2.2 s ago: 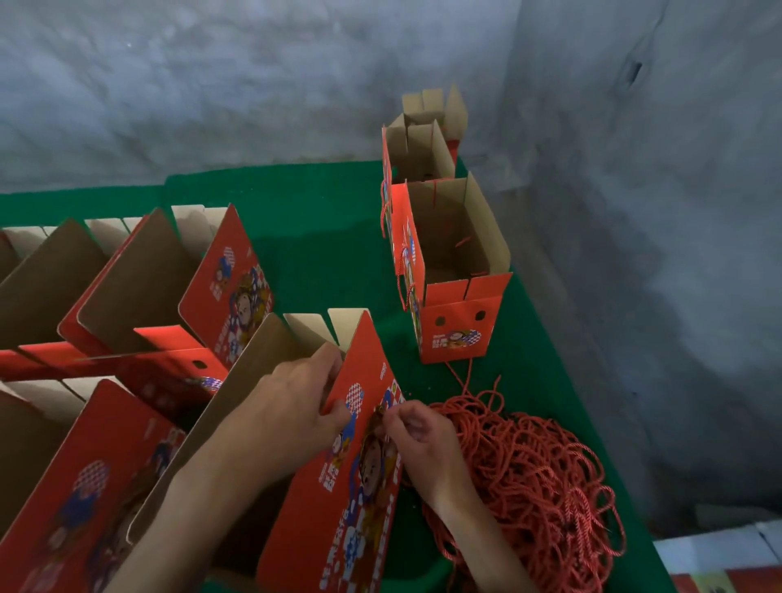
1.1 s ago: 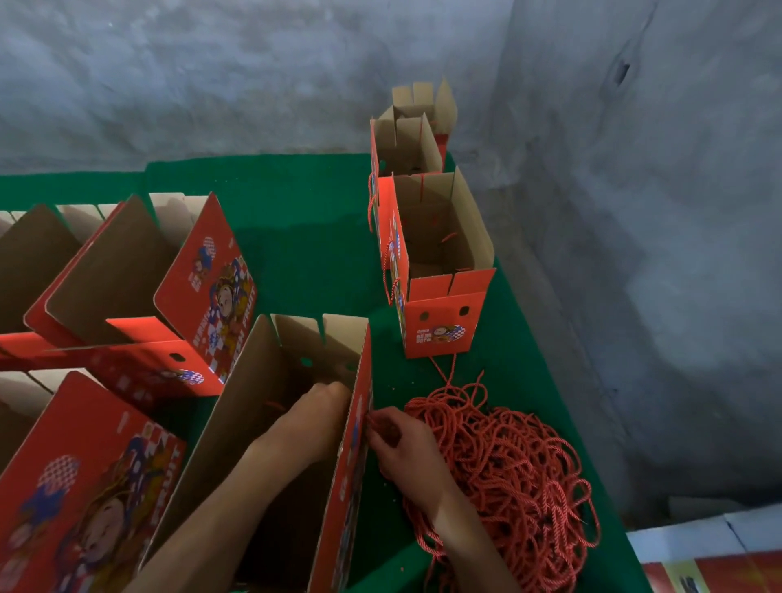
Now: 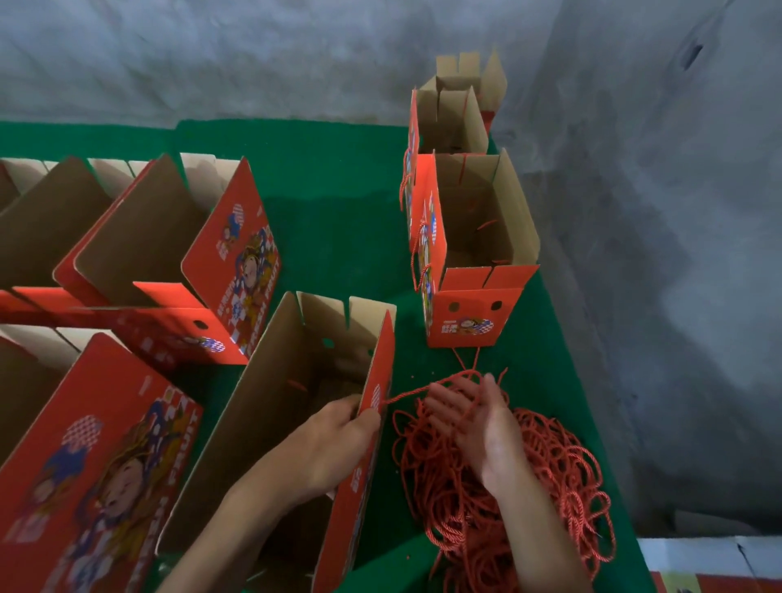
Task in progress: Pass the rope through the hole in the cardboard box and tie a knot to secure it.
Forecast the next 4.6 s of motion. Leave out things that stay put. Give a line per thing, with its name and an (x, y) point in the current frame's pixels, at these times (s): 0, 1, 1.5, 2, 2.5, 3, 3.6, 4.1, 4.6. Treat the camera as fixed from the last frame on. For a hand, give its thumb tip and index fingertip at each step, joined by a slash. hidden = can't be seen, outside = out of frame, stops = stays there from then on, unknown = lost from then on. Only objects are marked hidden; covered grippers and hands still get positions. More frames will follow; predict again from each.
red printed cardboard box: (293, 434) (279, 425) (283, 417) (286, 412) (283, 411) (283, 415) (283, 414) (288, 412) (290, 410)
short red rope: (428, 388) (392, 401) (399, 408) (407, 416) (392, 455) (386, 455) (382, 452) (379, 447) (364, 437)
left hand: (381, 409)/(389, 404) (345, 391)/(352, 432) unknown
right hand: (481, 377)/(446, 381) (402, 518)/(411, 531) (459, 462)/(464, 465) (441, 442)/(446, 444) (377, 466)/(406, 479) (379, 475)/(371, 466) (369, 480)/(366, 484) (360, 460)/(356, 487) (376, 521)/(391, 511)

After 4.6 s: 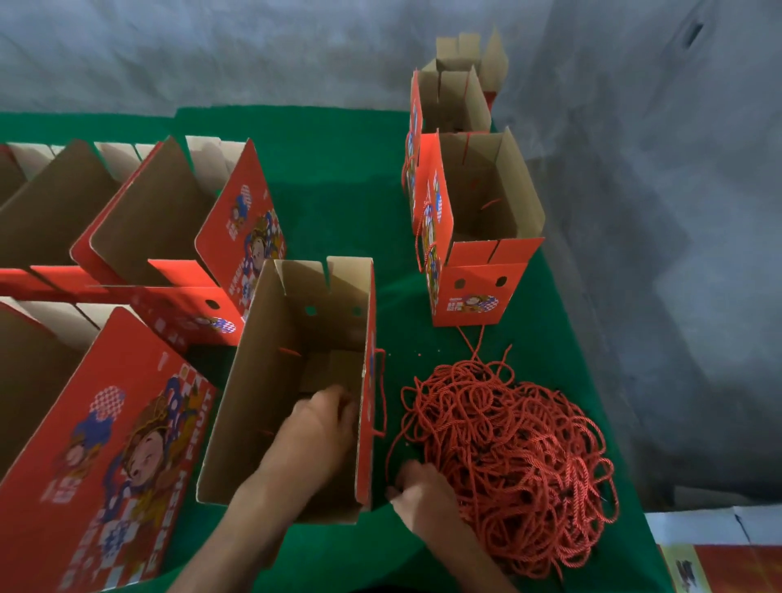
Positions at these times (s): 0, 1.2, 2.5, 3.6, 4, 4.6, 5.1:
red printed cardboard box: (303, 385) (378, 275) (396, 208) stops
red printed cardboard box: (189, 238) (189, 238) (260, 275) (308, 407) (318, 408) (322, 410) (325, 412)
short red rope: hidden (415, 382) (360, 329) (413, 350) (425, 356) (430, 359) (434, 355)
left hand: (361, 407)/(360, 405) (318, 231)/(329, 226) (319, 296)/(307, 300) (391, 369)/(390, 357) (383, 332)/(383, 354) (394, 371)/(390, 381) (396, 311)/(397, 345)
right hand: (389, 489)/(402, 481) (391, 366)/(393, 371) (358, 302)/(355, 295) (393, 356)/(385, 367) (397, 361)/(387, 374) (401, 367)/(392, 376) (457, 351)/(447, 349)

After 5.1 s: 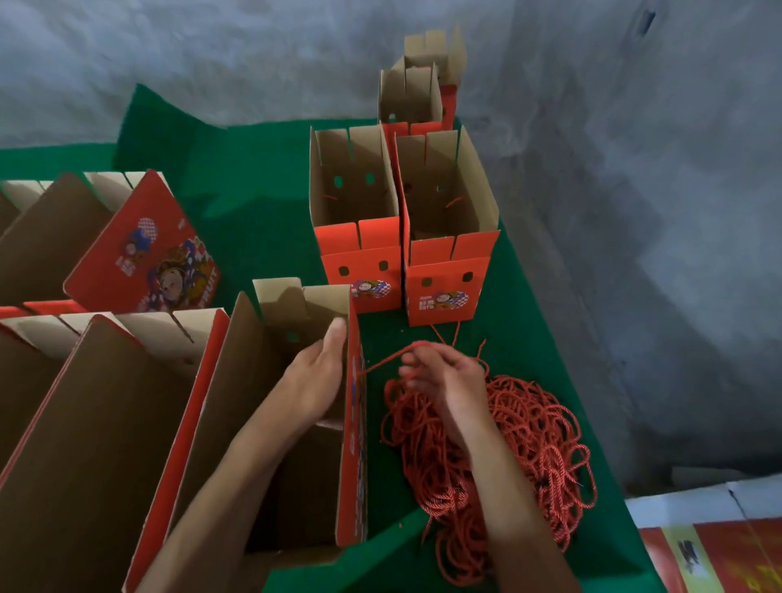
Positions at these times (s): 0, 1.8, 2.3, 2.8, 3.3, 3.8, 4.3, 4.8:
red printed cardboard box: (283, 422) hidden hidden (276, 412) (275, 412) (341, 381) (366, 360) (303, 389)
short red rope: (393, 356) (376, 408) (380, 402) (372, 408) (354, 418) hidden hidden hidden
right hand: (418, 350)/(410, 349) (366, 453)/(362, 463) (364, 444)/(364, 466) (406, 431)/(404, 430) (353, 365)/(342, 387) (392, 323)/(390, 338) (546, 329)/(532, 324) (470, 356)/(468, 342)

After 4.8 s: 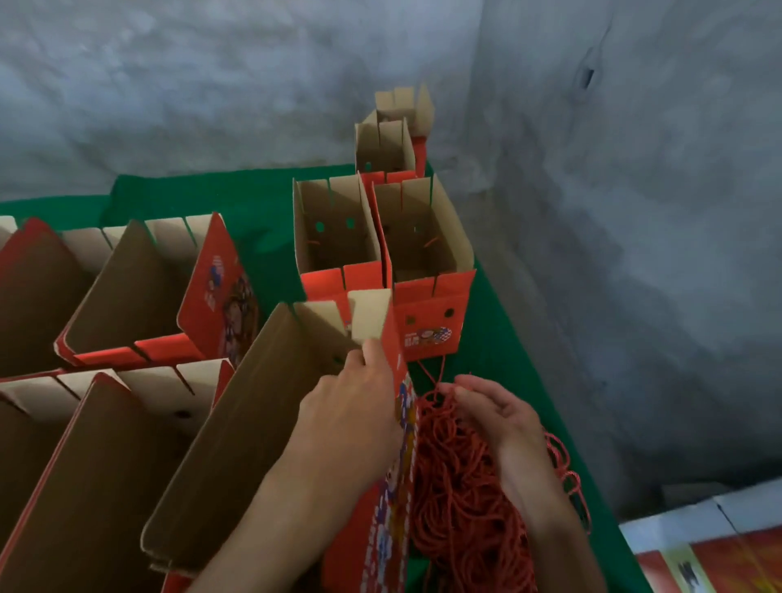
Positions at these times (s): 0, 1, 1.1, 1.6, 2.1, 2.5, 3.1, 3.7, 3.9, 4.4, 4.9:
red printed cardboard box: (299, 440) (289, 497) (288, 497) (287, 495) (290, 493) (289, 492) (295, 492) (291, 496) (291, 497) (299, 491) (289, 456)
short red rope: hidden (452, 459) (451, 458) (456, 451) (398, 455) (389, 452) (378, 447) (382, 450) (385, 458) (421, 403) (392, 398)
left hand: (389, 396)/(385, 360) (371, 424)/(376, 432) (363, 426)/(366, 440) (354, 425)/(359, 443) (349, 427)/(352, 447) (347, 428)/(349, 450) (355, 385)/(381, 432) (340, 458)/(346, 459) (339, 458)/(340, 460) (397, 427)/(387, 432) (359, 406)/(361, 418)
right hand: (458, 393)/(455, 379) (448, 452)/(451, 452) (445, 450)/(447, 452) (456, 459)/(460, 458) (391, 452)/(397, 452) (384, 453)/(377, 458) (370, 467)/(365, 459) (375, 453)/(365, 447) (395, 463)/(395, 465) (453, 389)/(450, 371) (448, 440)/(456, 415)

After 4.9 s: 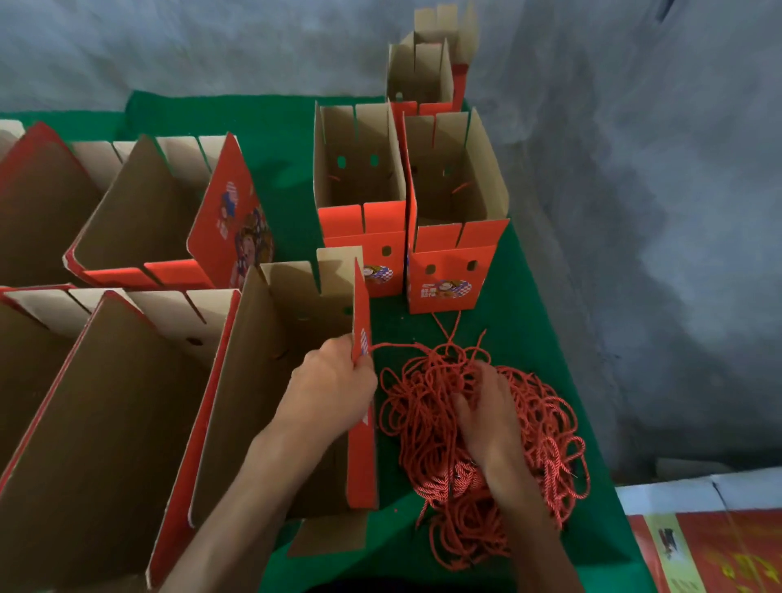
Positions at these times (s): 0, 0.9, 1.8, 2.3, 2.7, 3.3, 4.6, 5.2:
red printed cardboard box: (296, 391) (292, 391) (296, 389) (298, 385) (302, 387) (319, 386) stops
short red rope: (403, 347) (394, 359) (390, 382) (392, 378) (395, 381) (413, 406) (407, 408) (403, 406)
left hand: (370, 349)/(372, 362) (370, 384)/(377, 393) (369, 367)/(378, 414) (362, 361)/(380, 410) (362, 361)/(382, 401) (339, 358)/(363, 383) (351, 353)/(363, 381) (360, 355)/(372, 384)
right hand: (457, 393)/(468, 371) (430, 454)/(442, 469) (413, 405)/(412, 408) (385, 427)/(399, 411) (391, 422)/(398, 417) (395, 433)/(399, 420) (388, 428)/(387, 425) (399, 427)/(389, 413)

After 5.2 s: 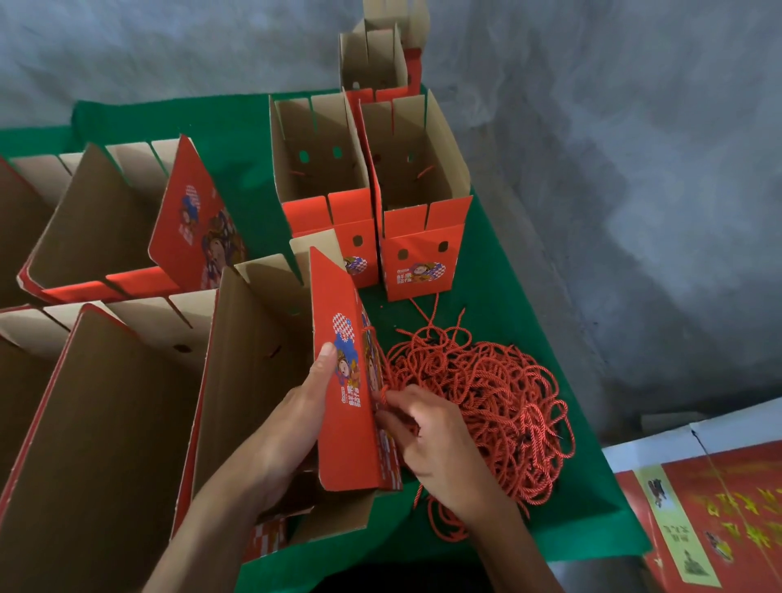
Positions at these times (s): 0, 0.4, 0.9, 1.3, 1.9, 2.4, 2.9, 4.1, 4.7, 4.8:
red printed cardboard box: (293, 379) (296, 381) (287, 372) (312, 303) (268, 267) (283, 255) (285, 210) (288, 185) stops
red printed cardboard box: (100, 430) (100, 430) (100, 430) (100, 430) (100, 430) (100, 430) (100, 430) (240, 400) stops
short red rope: (386, 389) (384, 368) (385, 381) (385, 381) (385, 381) hidden hidden hidden hidden hidden
left hand: (332, 339)/(353, 371) (386, 416)/(378, 415) (382, 376)/(375, 355) (376, 331)/(391, 305) (371, 339)/(361, 338) (349, 310)/(349, 284) (289, 307)/(248, 272) (336, 310)/(336, 323) (328, 317)/(326, 332) (327, 317)/(325, 332)
right hand: (384, 409)/(373, 397) (380, 401)/(379, 403) (369, 482)/(372, 386) (351, 408)/(373, 356) unknown

